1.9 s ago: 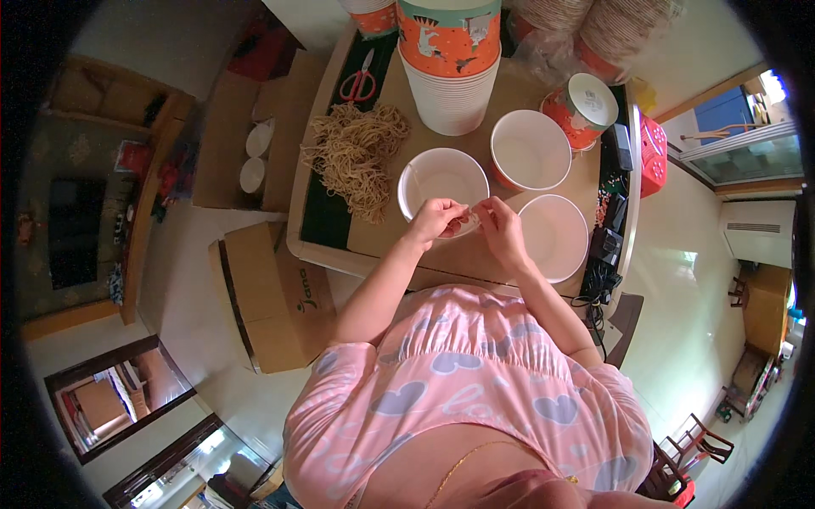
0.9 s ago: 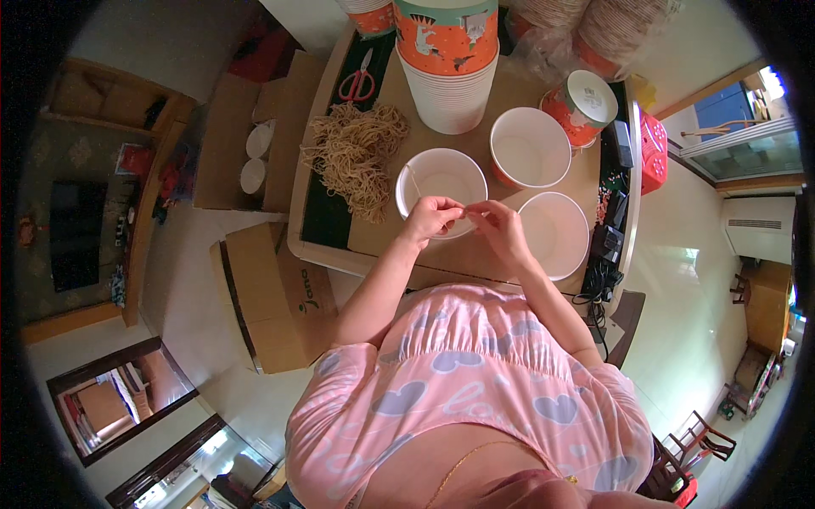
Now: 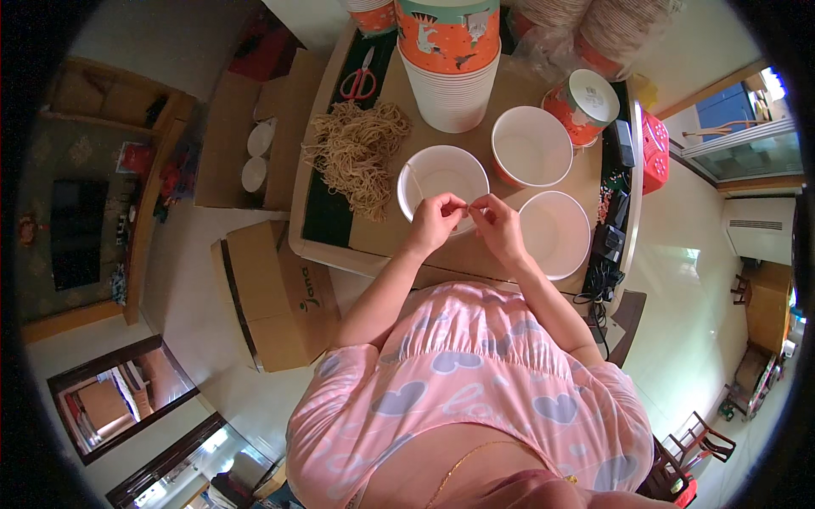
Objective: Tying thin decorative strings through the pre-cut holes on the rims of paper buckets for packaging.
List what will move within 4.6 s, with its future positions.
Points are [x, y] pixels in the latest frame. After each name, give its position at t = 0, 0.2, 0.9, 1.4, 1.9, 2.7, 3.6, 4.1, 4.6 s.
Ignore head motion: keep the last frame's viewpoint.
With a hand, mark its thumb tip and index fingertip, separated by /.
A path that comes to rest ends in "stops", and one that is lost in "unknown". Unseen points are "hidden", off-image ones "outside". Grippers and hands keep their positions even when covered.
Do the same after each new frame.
orange Halloween paper bucket: [443, 187] [442, 189] [443, 189] [441, 199] [438, 203] [422, 219] [580, 110] [624, 129] [655, 92]
thin beige string: [467, 207] [464, 210] [462, 210] [460, 210] [462, 209] [457, 202] [547, 238] [573, 132] hidden
left hand: [462, 209]/[465, 208] [457, 208]/[459, 207] [453, 210]/[456, 209] [455, 206]/[452, 206] [456, 204]/[453, 203] [445, 198]/[448, 214] [530, 250]/[533, 240] [571, 97]/[570, 117] [583, 91]/[578, 98]
right hand: [474, 213]/[475, 211] [469, 216]/[472, 212] [468, 216]/[472, 207] [468, 216]/[470, 211] [468, 215]/[471, 212] [477, 212]/[476, 208] [588, 162]/[585, 148] [657, 154]/[649, 134] [661, 126]/[659, 114]

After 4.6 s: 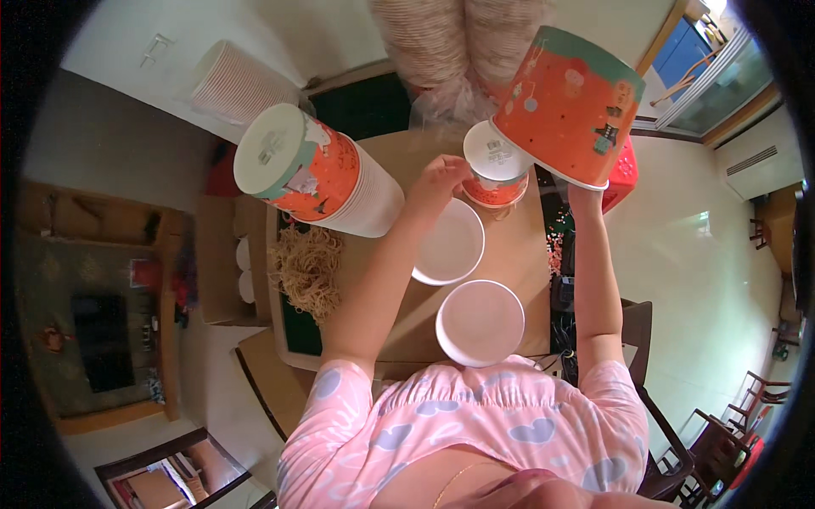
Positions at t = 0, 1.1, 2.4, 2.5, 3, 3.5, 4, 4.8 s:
orange Halloween paper bucket: [567, 108] [517, 94] [489, 131] [491, 141] [489, 159] [490, 165] [497, 171] [497, 171]
orange Halloween paper bucket: [480, 323] [480, 323] [480, 323] [480, 323] [480, 323] [480, 323] [480, 323] [416, 324]
left hand: [466, 163]/[467, 170] [465, 111]/[464, 96] [452, 149]/[454, 136] [454, 155]/[457, 144] [417, 199]/[420, 188] [390, 311]/[393, 304] [357, 333]/[356, 327] [299, 318]/[305, 315]
right hand: [585, 148]/[582, 131] [566, 109]/[565, 120] [544, 137]/[530, 140] [542, 143]/[530, 147] [531, 148]/[527, 134] [503, 162]/[497, 147] [523, 233]/[527, 216] [450, 322]/[448, 308]

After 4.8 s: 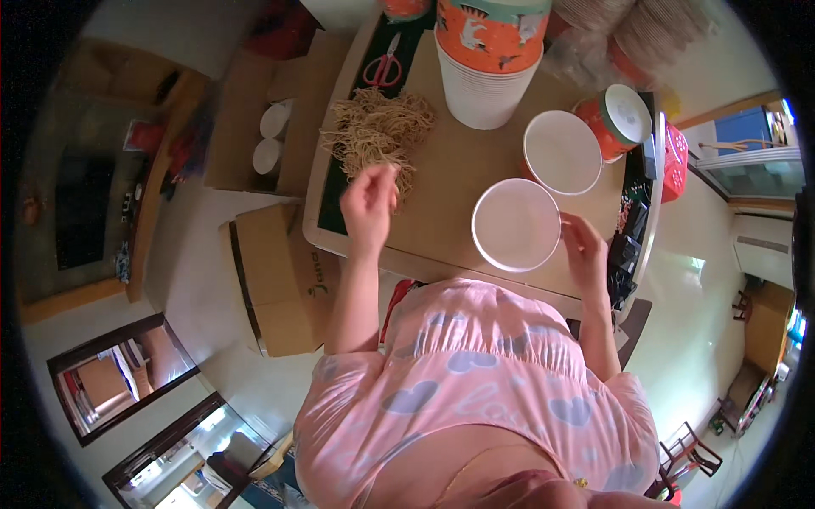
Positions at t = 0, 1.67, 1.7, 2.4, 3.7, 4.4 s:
thin beige string: hidden [533, 266] [533, 266] [537, 272] hidden [523, 240]
left hand: [396, 176]/[401, 175] [528, 262]/[524, 278] [528, 263]/[523, 277] [533, 269]/[531, 272] [501, 237]/[502, 230] [515, 238]/[516, 228]
right hand: [559, 232]/[557, 218] [541, 278]/[541, 275] [540, 279]/[540, 275] [543, 278]/[544, 277] [521, 261]/[528, 257] [534, 240]/[540, 237]

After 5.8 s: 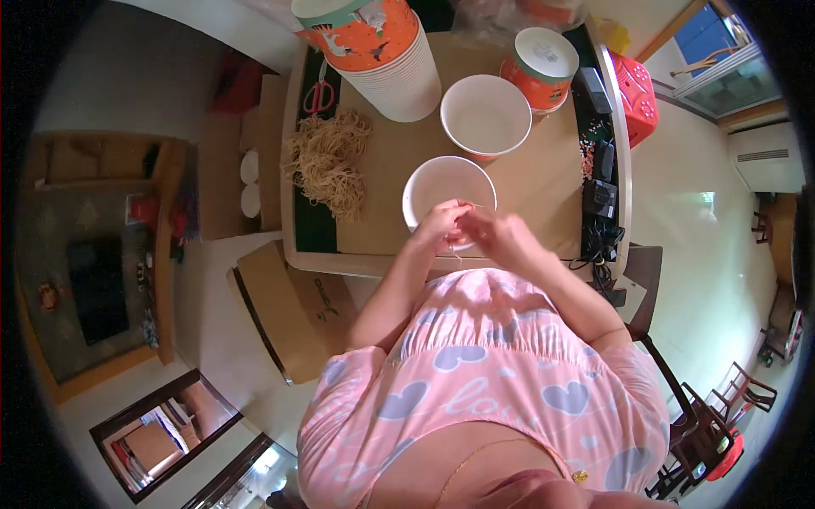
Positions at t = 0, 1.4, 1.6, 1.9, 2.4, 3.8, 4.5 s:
orange Halloween paper bucket: [450, 201] [446, 185] [445, 192] [438, 192] stops
thin beige string: [456, 252] [472, 212] [474, 211] [469, 202] [465, 203] [460, 211] [454, 215]
left hand: [468, 204]/[475, 207] [470, 212]/[475, 207] [474, 210]/[475, 211] [463, 199]/[467, 205] [460, 205]/[465, 205] [454, 212]/[453, 210] [446, 219]/[443, 216]
right hand: [470, 231]/[467, 223] [482, 200]/[481, 197] [483, 205]/[484, 201] [477, 208]/[478, 201] [476, 206]/[474, 197] [473, 215]/[472, 209] [467, 217]/[466, 211]

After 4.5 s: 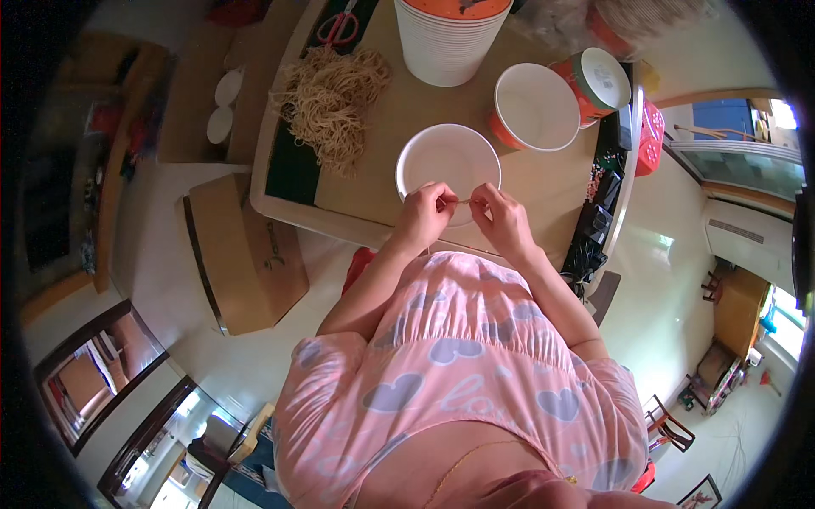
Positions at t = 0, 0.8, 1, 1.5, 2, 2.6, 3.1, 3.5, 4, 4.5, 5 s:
orange Halloween paper bucket: [448, 174] [445, 182] [447, 183] [443, 183] [443, 183] [442, 182] [451, 183] [454, 185] [453, 186] [447, 187] [442, 155]
thin beige string: [463, 201] [461, 201] [462, 199] [460, 202] [460, 203] [467, 197] [478, 207] [494, 224] [502, 250] [477, 186] [407, 171]
left hand: [453, 203]/[450, 199] [455, 200]/[453, 196] [456, 201]/[454, 197] [455, 200]/[453, 198] [455, 195]/[453, 197] [465, 191]/[460, 192] [474, 208]/[468, 212] [488, 237]/[484, 242] [505, 278]/[501, 282] [451, 177]/[458, 188] [397, 164]/[400, 144]
right hand: [477, 207]/[478, 201] [470, 209]/[470, 203] [472, 206]/[472, 198] [471, 210]/[471, 205] [472, 210]/[473, 207] [473, 202]/[472, 196] [489, 213]/[489, 208] [499, 218]/[502, 214] [497, 217]/[499, 213] [483, 206]/[497, 185] [463, 121]/[455, 107]

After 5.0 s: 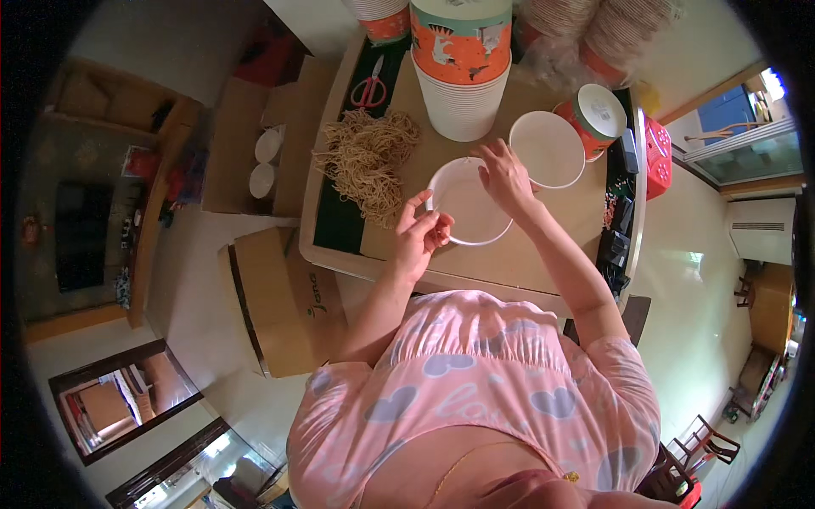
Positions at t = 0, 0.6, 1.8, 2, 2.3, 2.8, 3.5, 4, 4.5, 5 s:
orange Halloween paper bucket: [469, 201] [457, 216] [472, 206] [474, 210] [471, 213] [457, 195] [443, 203] [445, 199] [461, 210] [466, 211]
thin beige string: [441, 216] [474, 258] [490, 255] [490, 258] [474, 259] [487, 237] [427, 201] [428, 201] [497, 238] [490, 234]
left hand: [432, 211]/[433, 194] [455, 253]/[460, 246] [475, 257]/[483, 254] [474, 259]/[482, 257] [471, 264]/[477, 260] [475, 231]/[476, 226] [463, 218]/[466, 206] [469, 220]/[474, 209] [492, 240]/[496, 235] [484, 233]/[485, 232]
right hand: [483, 170]/[475, 158] [524, 240]/[513, 234] [526, 230]/[519, 231] [541, 228]/[535, 227] [536, 236]/[527, 238] [521, 231]/[510, 236] [480, 220]/[475, 223] [484, 221]/[483, 222] [501, 237]/[495, 237] [519, 223]/[516, 217]

